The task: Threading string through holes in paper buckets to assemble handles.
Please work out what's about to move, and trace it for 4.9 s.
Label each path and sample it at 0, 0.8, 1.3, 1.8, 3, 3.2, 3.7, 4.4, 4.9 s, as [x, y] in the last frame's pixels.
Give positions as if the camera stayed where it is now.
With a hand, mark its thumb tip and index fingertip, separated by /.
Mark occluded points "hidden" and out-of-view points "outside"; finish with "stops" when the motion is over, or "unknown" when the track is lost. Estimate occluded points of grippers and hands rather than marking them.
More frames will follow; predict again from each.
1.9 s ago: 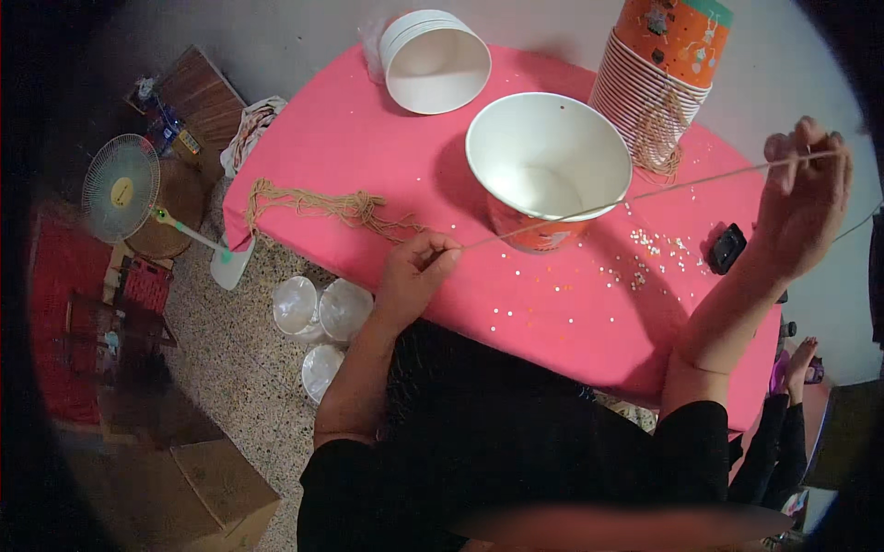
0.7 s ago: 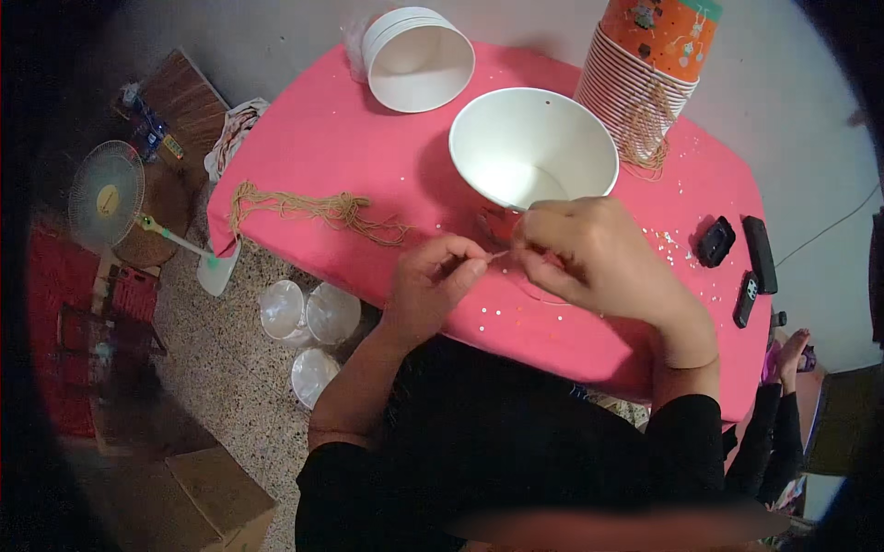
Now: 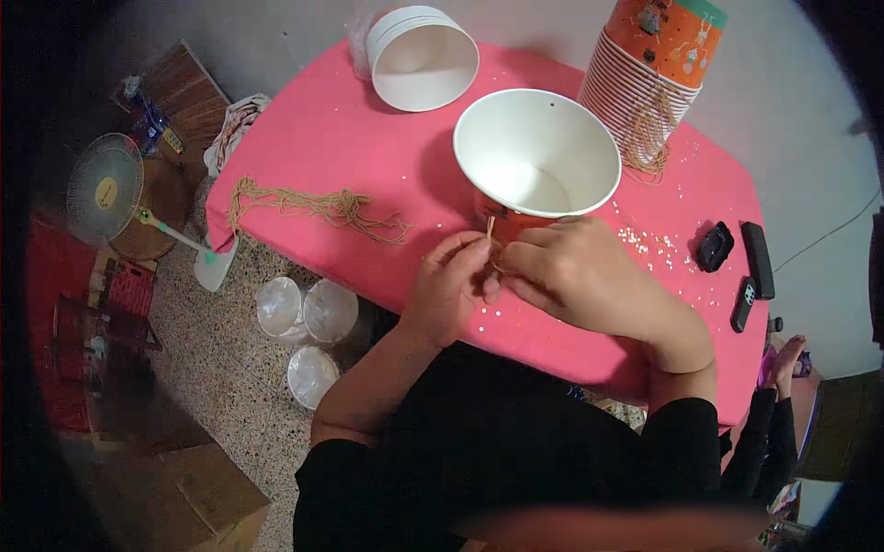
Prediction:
single length of tan twine: [495, 257] [550, 296] [551, 296] [553, 296] [597, 170] [625, 187] [568, 213] [544, 201] [538, 201]
left hand: [478, 240]/[494, 241] [499, 234]/[506, 245] [506, 235]/[510, 243] [505, 229]/[507, 239] [476, 249]/[482, 242] [464, 247]/[474, 240] [475, 253]/[497, 230] [494, 195]/[500, 186] [501, 198]/[504, 186]
right hand: [517, 287]/[525, 270] [554, 193]/[558, 185] [546, 188]/[549, 180] [535, 199]/[523, 191] [806, 116]/[784, 93] [865, 199]/[855, 197] [590, 213]/[597, 188] [567, 199]/[560, 185] [553, 203]/[538, 182]

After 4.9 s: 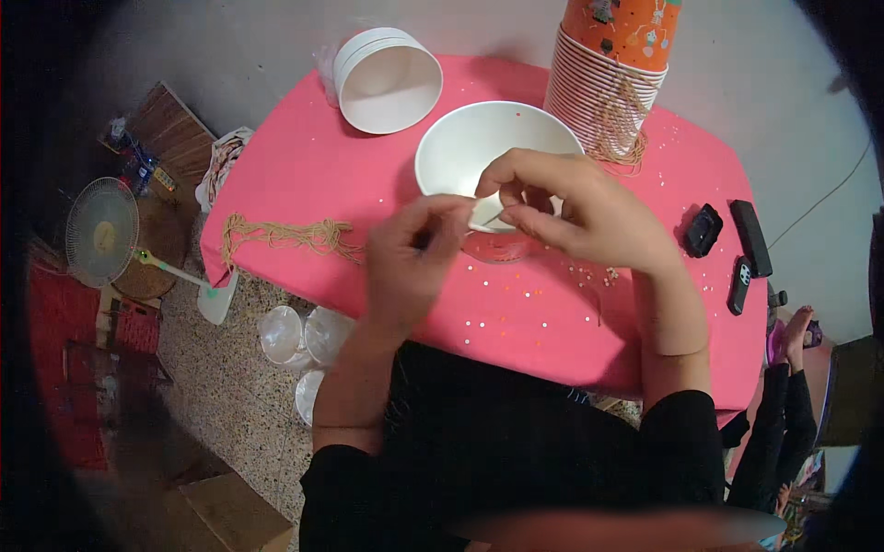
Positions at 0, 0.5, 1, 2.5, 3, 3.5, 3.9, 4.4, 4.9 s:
single length of tan twine: [500, 214] [506, 218] [494, 197] [541, 272] [515, 275] [506, 266] [461, 223] [470, 217] [469, 211]
left hand: [464, 215]/[467, 202] [465, 216]/[469, 203] [476, 223]/[485, 222] [472, 238]/[484, 224] [474, 241]/[473, 238] [463, 233]/[458, 229] [438, 217]/[446, 218] [441, 223]/[449, 221] [451, 227]/[455, 220]
right hand: [514, 214]/[495, 196] [527, 218]/[510, 208] [507, 191]/[492, 175] [479, 222]/[492, 216] [479, 224]/[495, 217] [478, 229]/[506, 225] [471, 237]/[484, 217] [477, 225]/[471, 218] [489, 213]/[490, 202]

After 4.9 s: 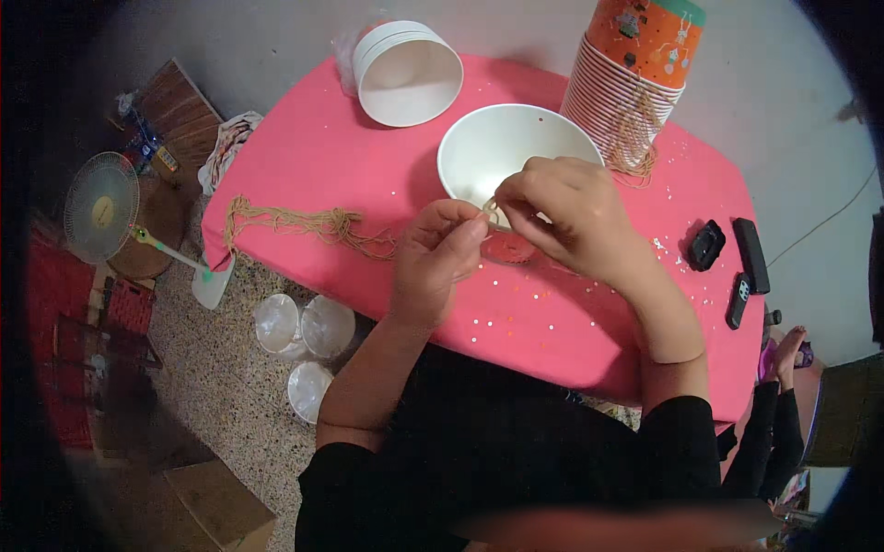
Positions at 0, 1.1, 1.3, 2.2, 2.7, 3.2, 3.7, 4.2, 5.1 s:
single length of tan twine: [493, 207] [548, 264] [546, 267] [508, 208] [522, 205] [532, 194] [596, 158] [605, 165] [593, 162]
left hand: [473, 222]/[478, 216] [463, 220]/[474, 217] [463, 226]/[473, 223] [453, 226]/[451, 216] [494, 223]/[492, 209] [484, 222]/[481, 215] [482, 230]/[481, 223] [485, 231]/[484, 218] [469, 214]/[458, 191]
right hand: [514, 211]/[517, 200] [513, 228]/[514, 208] [514, 225]/[521, 213] [523, 204]/[518, 194] [536, 212]/[529, 199] [557, 194]/[555, 192] [633, 144]/[634, 134] [662, 146]/[661, 131] [655, 163]/[650, 140]

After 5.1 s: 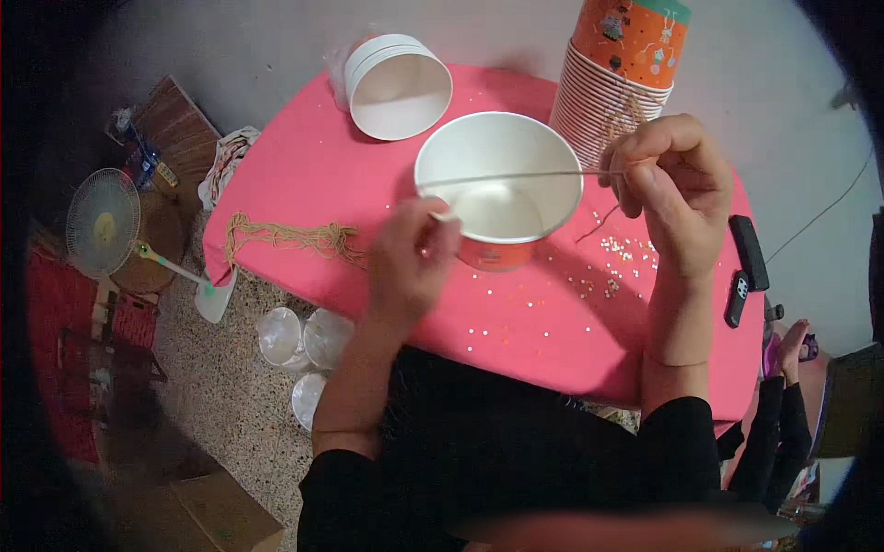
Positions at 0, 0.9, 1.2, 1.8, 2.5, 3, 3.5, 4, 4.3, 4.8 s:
orange paper bucket with white inside: [499, 186] [480, 185] [477, 179] [472, 176] [472, 176] [472, 176] [498, 159] [523, 160] [529, 164] [511, 177]
single length of tan twine: [566, 172] [535, 159] [531, 160] [501, 183] [451, 194] [467, 197] [491, 168] [513, 165] [521, 170] [505, 176]
left hand: [456, 227]/[444, 206] [494, 272]/[492, 243] [472, 250]/[469, 234] [485, 272]/[498, 277] [489, 264]/[496, 270] [482, 246]/[482, 237] [470, 248]/[473, 232] [472, 256]/[480, 242] [475, 258]/[482, 247] [475, 251]/[478, 221]
right hand: [629, 169]/[623, 146] [594, 183]/[570, 174] [583, 204]/[546, 180] [526, 215]/[491, 188] [522, 248]/[492, 213] [529, 215]/[528, 207] [519, 223]/[523, 212] [522, 243]/[530, 231] [521, 251]/[529, 238] [514, 244]/[508, 236]

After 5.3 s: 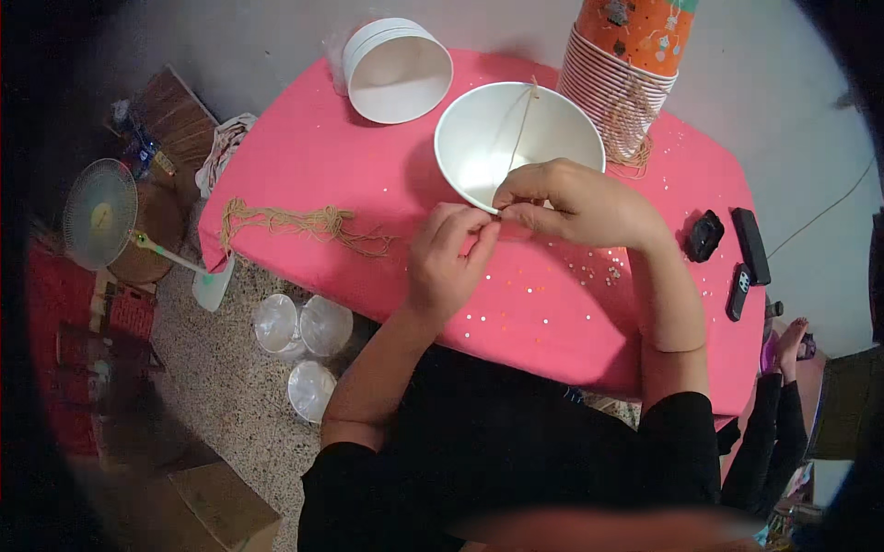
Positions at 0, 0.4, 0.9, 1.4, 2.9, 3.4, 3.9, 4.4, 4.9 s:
orange paper bucket with white inside: [518, 152] [519, 157] [527, 160] [516, 167] [520, 181] [546, 199] [534, 211] stops
single length of tan twine: [515, 149] [486, 193] [529, 186] [476, 189] [515, 171] [529, 127] [535, 201] [495, 221] [473, 206]
left hand: [492, 228]/[484, 221] [409, 185]/[405, 185] [407, 179]/[404, 180] [332, 181]/[335, 181] [472, 189]/[473, 187] [476, 188]/[476, 187] [446, 187]/[468, 184] [456, 204]/[466, 194] [452, 205]/[460, 196]
right hand: [512, 217]/[505, 208] [537, 179]/[535, 165] [555, 158]/[544, 153] [576, 117]/[556, 133] [548, 166]/[542, 167] [539, 142]/[533, 138] [501, 197]/[502, 176] [498, 202]/[502, 197] [494, 208]/[491, 198]

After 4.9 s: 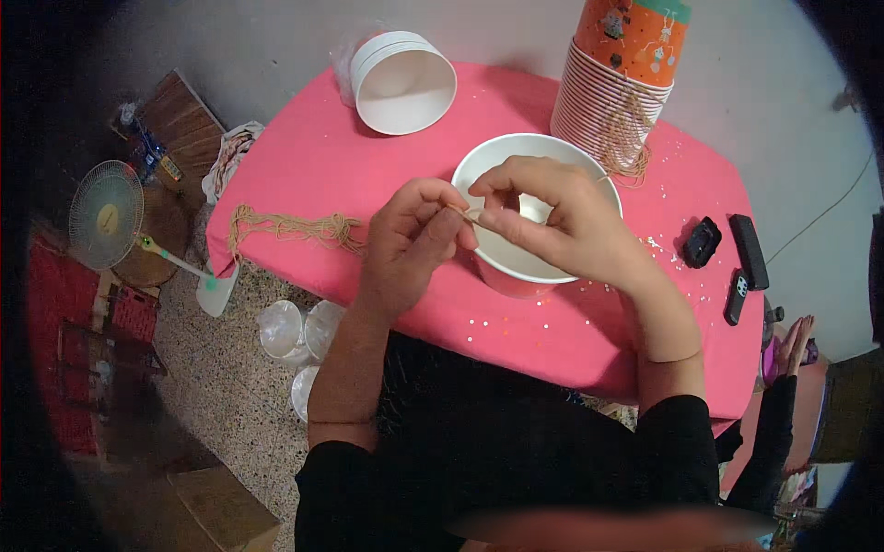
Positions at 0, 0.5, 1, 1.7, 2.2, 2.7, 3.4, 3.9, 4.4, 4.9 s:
orange paper bucket with white inside: [533, 215] [533, 215] [528, 228] [532, 238] stops
single length of tan twine: [477, 214] [495, 194] [498, 209] [515, 225] [480, 212] [504, 197] [501, 254] [499, 252] [495, 263] [483, 252]
left hand: [457, 213]/[464, 205] [467, 221]/[469, 209] [452, 204]/[457, 202] [460, 221]/[462, 217] [462, 217]/[464, 216] [458, 230]/[459, 224] [473, 246]/[475, 243] [481, 256]/[476, 249] [483, 252]/[480, 241] [469, 239]/[465, 237]
right hand: [496, 216]/[493, 206] [508, 204]/[513, 204] [527, 198]/[529, 202] [517, 196]/[512, 176] [495, 230]/[502, 217] [529, 198]/[529, 183] [493, 240]/[502, 228] [502, 245]/[508, 238] [504, 249]/[513, 242] [492, 266]/[497, 241]

